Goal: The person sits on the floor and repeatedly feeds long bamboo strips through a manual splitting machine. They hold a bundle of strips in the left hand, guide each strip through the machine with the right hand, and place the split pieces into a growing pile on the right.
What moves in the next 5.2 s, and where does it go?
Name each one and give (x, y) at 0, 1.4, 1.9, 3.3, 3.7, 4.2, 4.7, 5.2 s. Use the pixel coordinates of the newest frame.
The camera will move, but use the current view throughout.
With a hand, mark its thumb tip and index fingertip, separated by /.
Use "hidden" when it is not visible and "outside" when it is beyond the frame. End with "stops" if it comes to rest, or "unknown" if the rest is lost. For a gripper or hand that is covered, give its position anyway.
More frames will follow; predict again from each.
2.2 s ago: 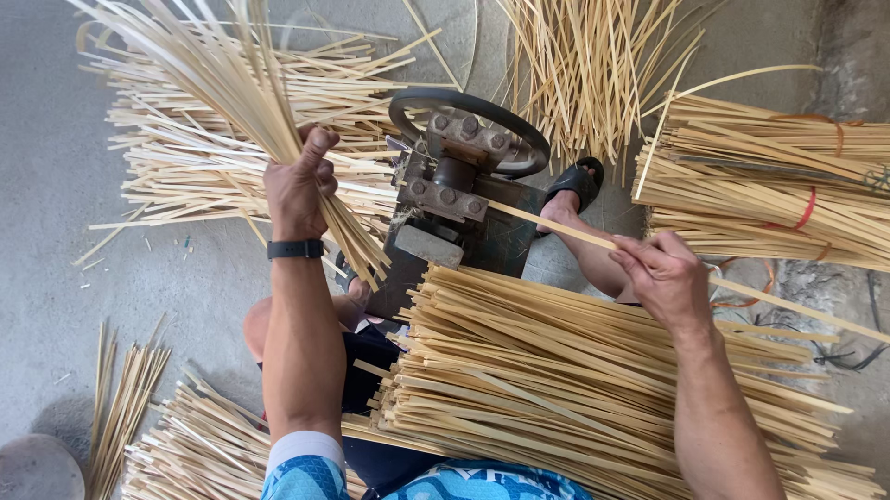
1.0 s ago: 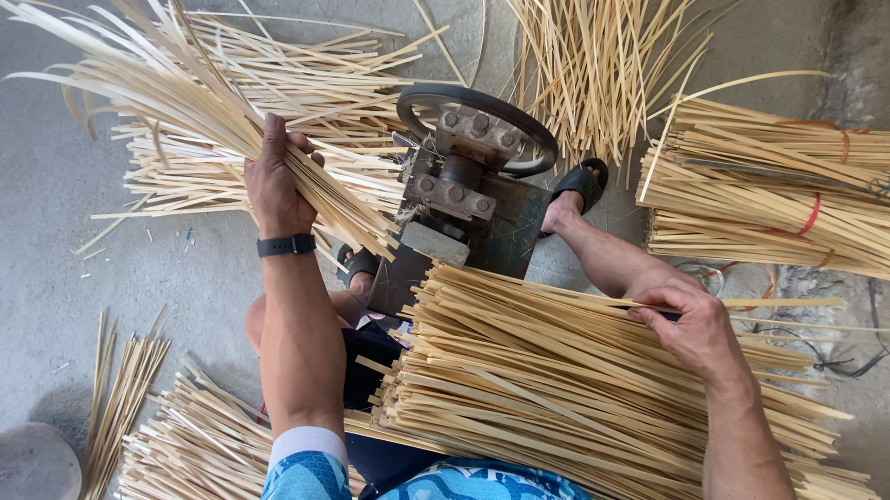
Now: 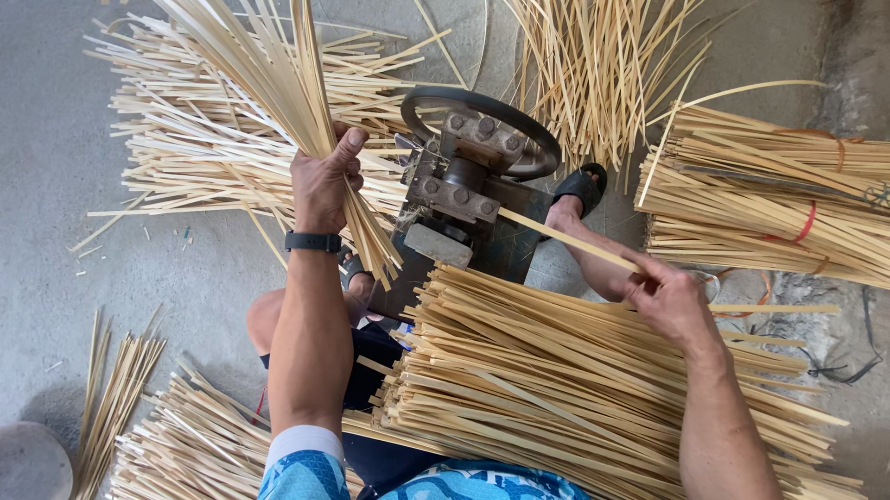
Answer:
bunch of thin split bamboo strips: (295, 108) (295, 105) (294, 102) (294, 103) (301, 103) (306, 100) (247, 112) (296, 100)
long bamboo strip: hidden (653, 311) (691, 271) hidden hidden hidden hidden hidden
long bamboo strip: hidden hidden hidden (664, 268) (539, 220) (304, 115) hidden hidden
long bamboo strip: hidden hidden hidden hidden hidden (673, 309) (693, 277) (384, 160)
left hand: (360, 132)/(345, 132) (359, 133)/(344, 128) (359, 134)/(344, 126) (359, 131)/(345, 125) (366, 137)/(353, 135) (356, 128)/(362, 133) (305, 119)/(313, 131) (346, 123)/(346, 124)
right hand: (612, 287)/(621, 263) (613, 305)/(622, 283) (673, 274)/(673, 264) (670, 275)/(667, 262) (629, 264)/(641, 235) (634, 307)/(633, 296) (644, 268)/(647, 257) (606, 298)/(610, 284)

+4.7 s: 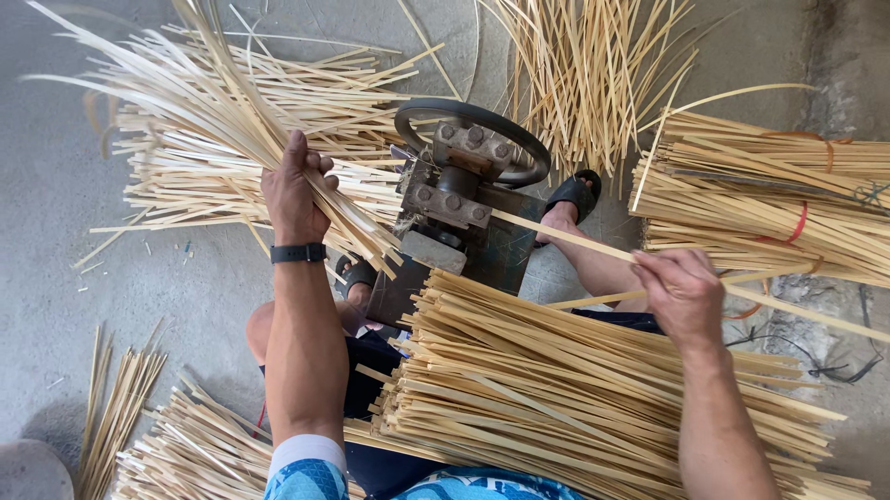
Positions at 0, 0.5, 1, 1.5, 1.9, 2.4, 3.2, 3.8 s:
bunch of thin split bamboo strips: (239, 128) (287, 114) (231, 123) (268, 113) (269, 114) (228, 128) (260, 119) (289, 125)
long bamboo strip: (681, 274) (375, 170) hidden hidden hidden hidden hidden hidden
long bamboo strip: hidden (660, 281) (685, 267) (466, 201) (235, 107) hidden hidden hidden
long bamboo strip: hidden hidden hidden hidden hidden (679, 282) (673, 275) (407, 187)
left hand: (296, 133)/(304, 144) (336, 136)/(336, 136) (274, 130)/(281, 142) (330, 135)/(331, 136) (320, 133)/(327, 138) (267, 130)/(277, 147) (314, 140)/(308, 132) (353, 145)/(334, 137)
right hand: (633, 267)/(636, 256) (599, 298)/(603, 285) (664, 273)/(669, 254) (615, 266)/(624, 243) (605, 324)/(601, 313) (655, 283)/(660, 271) (632, 269)/(634, 258) (616, 320)/(626, 294)

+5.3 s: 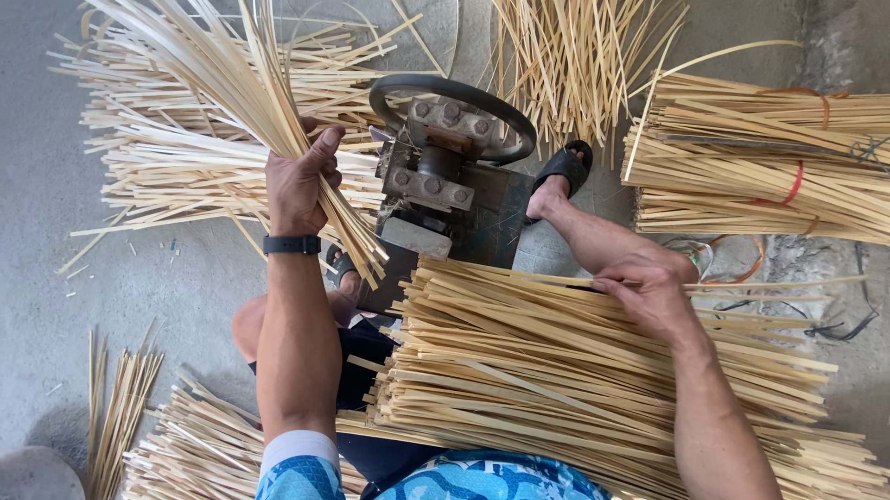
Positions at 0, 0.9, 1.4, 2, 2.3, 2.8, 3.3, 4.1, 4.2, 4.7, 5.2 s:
bunch of thin split bamboo strips: (267, 108) (264, 106) (268, 101) (204, 112) (223, 112) (268, 99) (253, 99) (236, 111) (249, 107) (221, 103) (215, 101)
long bamboo strip: (647, 285) (667, 257) (336, 137) hidden hidden hidden hidden hidden hidden hidden hidden
long bamboo strip: hidden hidden (644, 286) (682, 253) (538, 213) (282, 78) (265, 95) hidden hidden hidden hidden
long bamboo strip: hidden hidden hidden hidden hidden hidden (654, 266) (461, 194) (380, 162) (184, 107) hidden
long bamboo strip: hidden hidden hidden hidden hidden hidden hidden hidden hidden (657, 293) (677, 259)
left hand: (333, 132)/(316, 120) (336, 137)/(314, 122) (304, 129)/(318, 123) (241, 118)/(259, 128) (291, 130)/(280, 124) (341, 123)/(349, 117) (318, 123)/(318, 126) (295, 134)/(292, 133) (315, 136)/(306, 132) (271, 116)/(279, 125) (288, 125)/(284, 126)
right hand: (600, 283)/(598, 275) (598, 237)/(597, 223) (597, 281)/(599, 268) (614, 240)/(624, 225) (600, 240)/(607, 222) (599, 301)/(597, 292) (644, 275)/(649, 262) (587, 246)/(595, 224) (596, 256)/(606, 234) (613, 293)/(609, 289) (598, 244)/(601, 227)

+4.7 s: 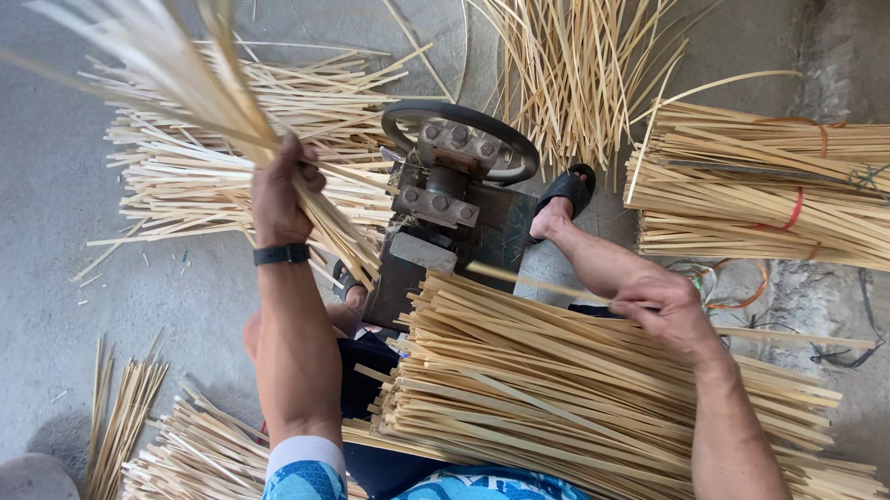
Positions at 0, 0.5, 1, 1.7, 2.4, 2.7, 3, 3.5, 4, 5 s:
bunch of thin split bamboo strips: (243, 122) (238, 120) (274, 121) (632, 126) (834, 30) (658, 20) (596, 46) hidden hidden hidden
large loose bundle of bamboo strips: (595, 389) (595, 389) (595, 389) (595, 389) (595, 389) (595, 389) (577, 372) (598, 401) (593, 407) (570, 328)
long bamboo strip: (661, 308) (679, 274) (507, 218) hidden hidden hidden hidden hidden hidden hidden
left hand: (288, 134)/(295, 143) (304, 143)/(300, 143) (339, 148)/(327, 144) (526, 271)/(550, 229) (576, 349)/(570, 297) (525, 386)/(505, 333) (526, 362)/(509, 329) (480, 365)/(417, 297) (441, 433)/(368, 343) (303, 156)/(321, 183)
right hand: (616, 308)/(613, 304) (600, 259)/(603, 242) (597, 254)/(597, 237) (656, 292)/(586, 187) (765, 45)/(758, 45) (647, 70)/(688, 62) (553, 266)/(541, 228) (560, 410)/(536, 326) (543, 421)/(509, 367) (522, 289)/(525, 265)

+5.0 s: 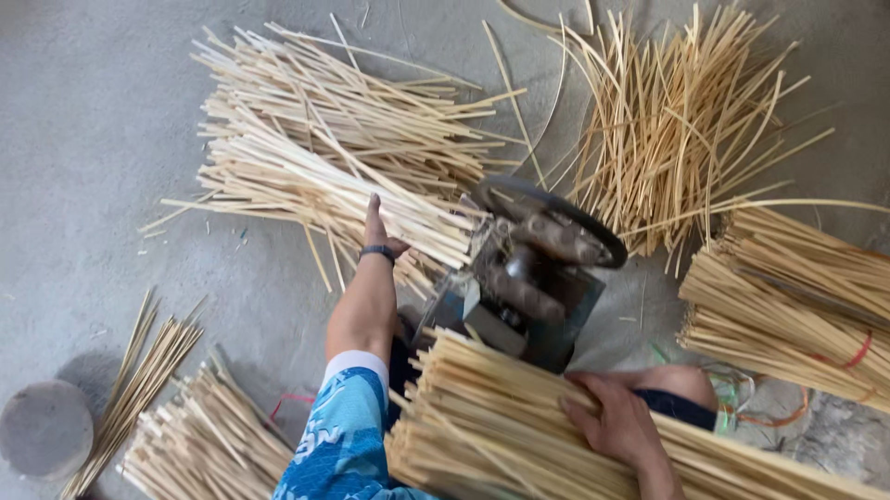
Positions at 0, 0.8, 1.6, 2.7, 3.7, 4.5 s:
large loose bundle of bamboo strips: (598, 444) (567, 423) (583, 438) outside outside outside
handful of pale bamboo strips: (355, 192) (350, 199) (319, 207) hidden hidden hidden
long bamboo strip: hidden hidden hidden hidden (717, 484) (391, 236)
left hand: (373, 192)/(381, 215) (345, 174)/(350, 173) (374, 193)/(380, 201) (389, 396)/(390, 359) (373, 371)/(366, 344) (399, 232)/(412, 226)
right hand: (563, 401)/(570, 373) (559, 392)/(566, 369) (557, 392)/(563, 368) (605, 458)/(606, 449) (693, 474)/(697, 468) (619, 437)/(621, 426)

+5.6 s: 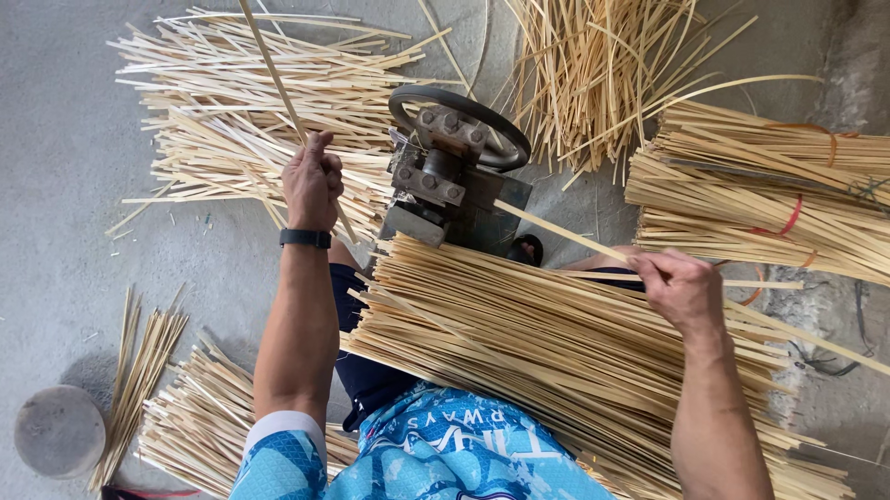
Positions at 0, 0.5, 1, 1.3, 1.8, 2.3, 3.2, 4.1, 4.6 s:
long bamboo strip: (295, 122) (333, 122) (325, 116) (320, 117) (211, 81) (338, 132) (298, 134) (302, 122) (295, 125)
long bamboo strip: (688, 286) (536, 213) (306, 113) (304, 109) (211, 81) (338, 132) (298, 134) (302, 122) (295, 125)
long bamboo strip: hidden hidden hidden (634, 310) (627, 275) (559, 224) hidden hidden hidden
long bamboo strip: hidden hidden hidden hidden hidden hidden (672, 272) (256, 108) (292, 120)
long bamboo strip: hidden hidden hidden hidden hidden hidden hidden (655, 275) (565, 230)
left hand: (315, 136)/(331, 137) (360, 124)/(366, 130) (337, 115)/(353, 118) (330, 109)/(347, 110) (211, 73)/(229, 67) (366, 135)/(369, 135) (323, 133)/(327, 137) (315, 119)/(337, 125) (303, 127)/(325, 130)
right hand: (633, 262)/(636, 263) (558, 231)/(567, 224) (552, 274)/(552, 268) (552, 283)/(552, 275) (607, 275)/(606, 267) (555, 238)/(560, 228) (623, 256)/(625, 250) (609, 263)/(607, 263) (559, 235)/(563, 228)

